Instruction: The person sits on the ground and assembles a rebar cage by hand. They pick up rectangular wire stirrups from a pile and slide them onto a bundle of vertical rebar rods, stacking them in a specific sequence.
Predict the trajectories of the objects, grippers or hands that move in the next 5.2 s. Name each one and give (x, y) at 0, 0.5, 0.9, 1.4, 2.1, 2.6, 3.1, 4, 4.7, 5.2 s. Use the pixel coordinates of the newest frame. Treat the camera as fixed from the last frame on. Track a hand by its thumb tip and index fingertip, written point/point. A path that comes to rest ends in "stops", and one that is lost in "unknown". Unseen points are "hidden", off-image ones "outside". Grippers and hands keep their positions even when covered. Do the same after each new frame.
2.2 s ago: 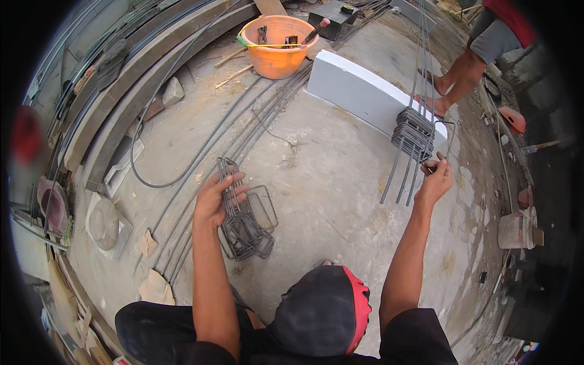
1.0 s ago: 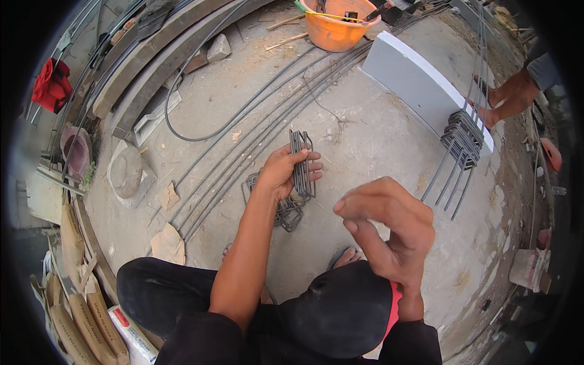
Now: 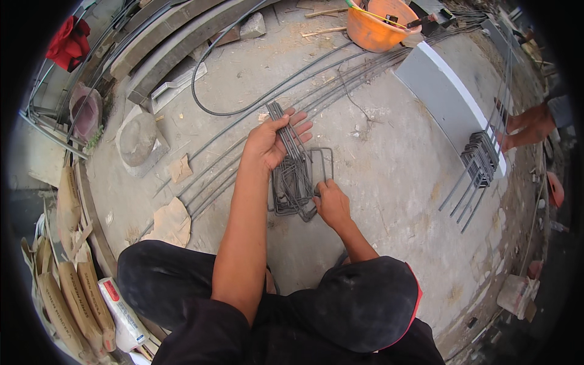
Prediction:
bundle of wire stirrups: (287, 134) (313, 137) (322, 141) (331, 151) (299, 138) (339, 156) (312, 147) (280, 138) (279, 137) (286, 134)
rectangular wire stirrup: (320, 171) (359, 179) (354, 149) (329, 163) hidden hidden hidden hidden hidden hidden
rectangular wire stirrup: hidden hidden hidden hidden (330, 170) (368, 202) hidden hidden hidden hidden
rectangular wire stirrup: hidden hidden hidden hidden hidden hidden hidden (302, 201) (298, 202) (367, 169)
left hand: (287, 113)/(293, 110) (315, 122)/(322, 120) (319, 126)/(328, 123) (339, 136)/(343, 135) (305, 125)/(306, 120) (354, 153)/(355, 149) (321, 137)/(320, 132) (288, 124)/(293, 121) (288, 122)/(292, 118) (295, 120)/(301, 117)
right hand: (316, 199)/(320, 190) (373, 186)/(370, 182) (375, 179)/(366, 173) (345, 177)/(337, 179) (346, 185)/(343, 188) (394, 170)/(389, 172) (361, 176)/(361, 172) (320, 213)/(319, 211) (305, 223)/(310, 217) (362, 192)/(361, 191)

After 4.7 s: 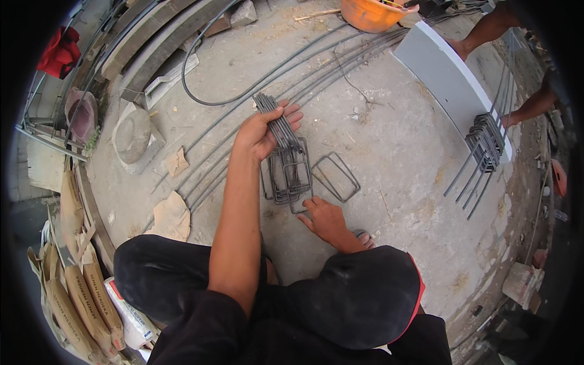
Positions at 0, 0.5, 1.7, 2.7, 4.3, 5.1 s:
bundle of wire stirrups: (276, 123) (282, 120) (289, 131) (312, 131) (303, 135) (334, 148)
rectangular wire stirrup: (299, 189) (369, 154) hidden hidden hidden hidden
rectangular wire stirrup: (339, 176) (339, 176) (340, 170) (357, 141) (372, 159) (348, 149)
left hand: (284, 107)/(290, 103) (291, 104)/(298, 101) (290, 116)/(295, 112) (316, 122)/(321, 117) (313, 128)/(316, 126) (352, 144)/(351, 141)
right hand: (307, 211)/(312, 205) (364, 178)/(363, 177) (356, 182)/(358, 181) (369, 166)/(367, 168) (403, 166)/(404, 159) (362, 133)/(362, 120)

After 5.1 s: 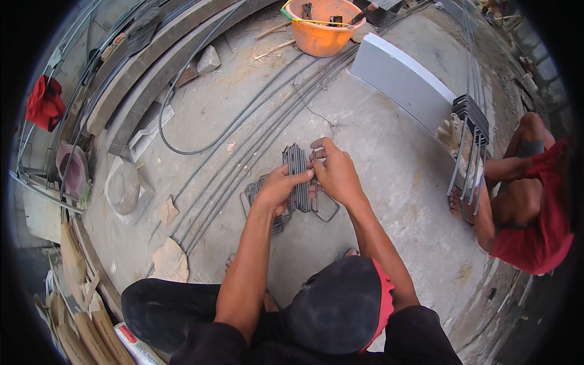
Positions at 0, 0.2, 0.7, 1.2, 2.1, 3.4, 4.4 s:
bundle of wire stirrups: (297, 177) (291, 176) (265, 169) (283, 172) (253, 157) (252, 156) (290, 172)
rectangular wire stirrup: (322, 203) (322, 203) (316, 196) (333, 174) hidden hidden hidden
rectangular wire stirrup: hidden hidden hidden hidden hidden (313, 195) (316, 177)
left hand: (312, 170)/(312, 167) (299, 168)/(299, 166) (272, 158)/(274, 152) (293, 161)/(295, 158) (253, 148)/(258, 144) (253, 144)/(257, 140) (296, 166)/(301, 163)
right hand: (319, 158)/(318, 146) (313, 157)/(314, 143) (321, 213)/(327, 210) (352, 184)/(349, 186) (300, 196)/(307, 175) (324, 199)/(325, 205) (327, 182)/(322, 186)

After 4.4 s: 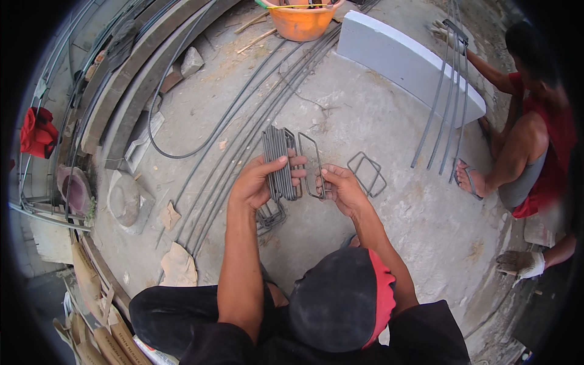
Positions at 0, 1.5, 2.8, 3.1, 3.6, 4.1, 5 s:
bundle of wire stirrups: (281, 162) (297, 181) (301, 187) stops
left hand: (286, 156)/(293, 152) (305, 173)/(306, 175) (300, 177)/(306, 179) (301, 177)/(307, 180) (299, 175)/(307, 179) (296, 175)/(307, 180) (289, 171)/(308, 175)
right hand: (323, 169)/(318, 173) (324, 179)/(324, 177) (306, 191)/(307, 192) (303, 195)/(306, 195) (308, 191)/(307, 192) (302, 193)/(303, 193) (299, 195)/(300, 194)

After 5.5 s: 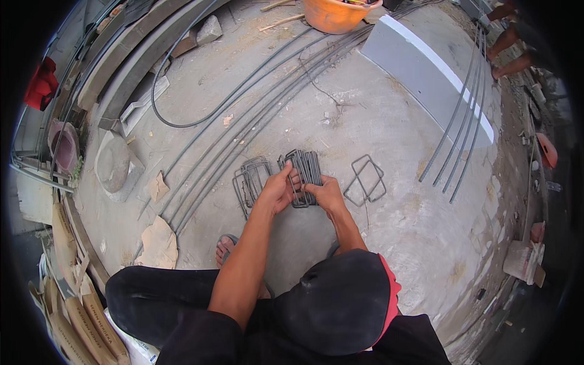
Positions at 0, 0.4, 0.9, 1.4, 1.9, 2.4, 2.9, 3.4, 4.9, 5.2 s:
bundle of wire stirrups: (304, 175) (311, 172) (319, 174) (356, 202) (373, 209) (416, 206) (432, 197) (434, 190) (429, 181) (424, 180)
rectangular wire stirrup: hidden (293, 173) (279, 167) (299, 158) stops
left hand: (288, 160)/(296, 174) (293, 157)/(300, 170) (284, 157)/(293, 167) (346, 149)/(344, 152) (362, 192)/(367, 177) (396, 189)/(407, 176) (417, 184)/(427, 170) (416, 174)/(429, 158) (429, 182)/(419, 164) (427, 181)/(417, 163)
right hand: (305, 186)/(305, 182) (302, 185)/(303, 179) (315, 182)/(315, 179) (361, 220)/(359, 217) (381, 220)/(378, 215) (424, 221)/(439, 210) (441, 214)/(455, 202) (442, 211)/(453, 197) (422, 197)/(450, 201) (420, 197)/(430, 202)

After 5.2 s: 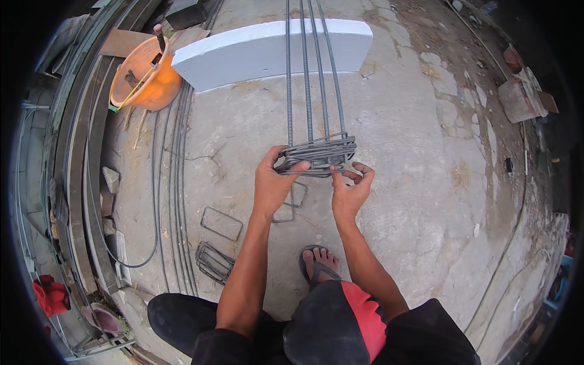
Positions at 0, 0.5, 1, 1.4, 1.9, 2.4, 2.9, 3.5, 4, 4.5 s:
bundle of wire stirrups: (317, 155) (315, 156) (316, 159) (317, 156) (315, 152) (314, 149) (311, 148) (316, 149) (315, 73) (301, 69)
left hand: (309, 163)/(293, 151) (306, 163)/(294, 152) (301, 162)/(294, 151) (306, 168)/(294, 151) (297, 168)/(284, 143) (278, 162)/(273, 149) (263, 140)/(284, 145) (285, 139)/(294, 146) (296, 54)/(285, 71) (204, 137)/(217, 140)
right hand: (333, 169)/(351, 162) (334, 167)/(337, 166) (339, 172)/(346, 165) (340, 165)/(351, 160) (346, 161)/(358, 134) (347, 159)/(352, 137) (350, 154)/(353, 136) (347, 152)/(354, 140) (337, 67)/(339, 68) (327, 197)/(327, 193)

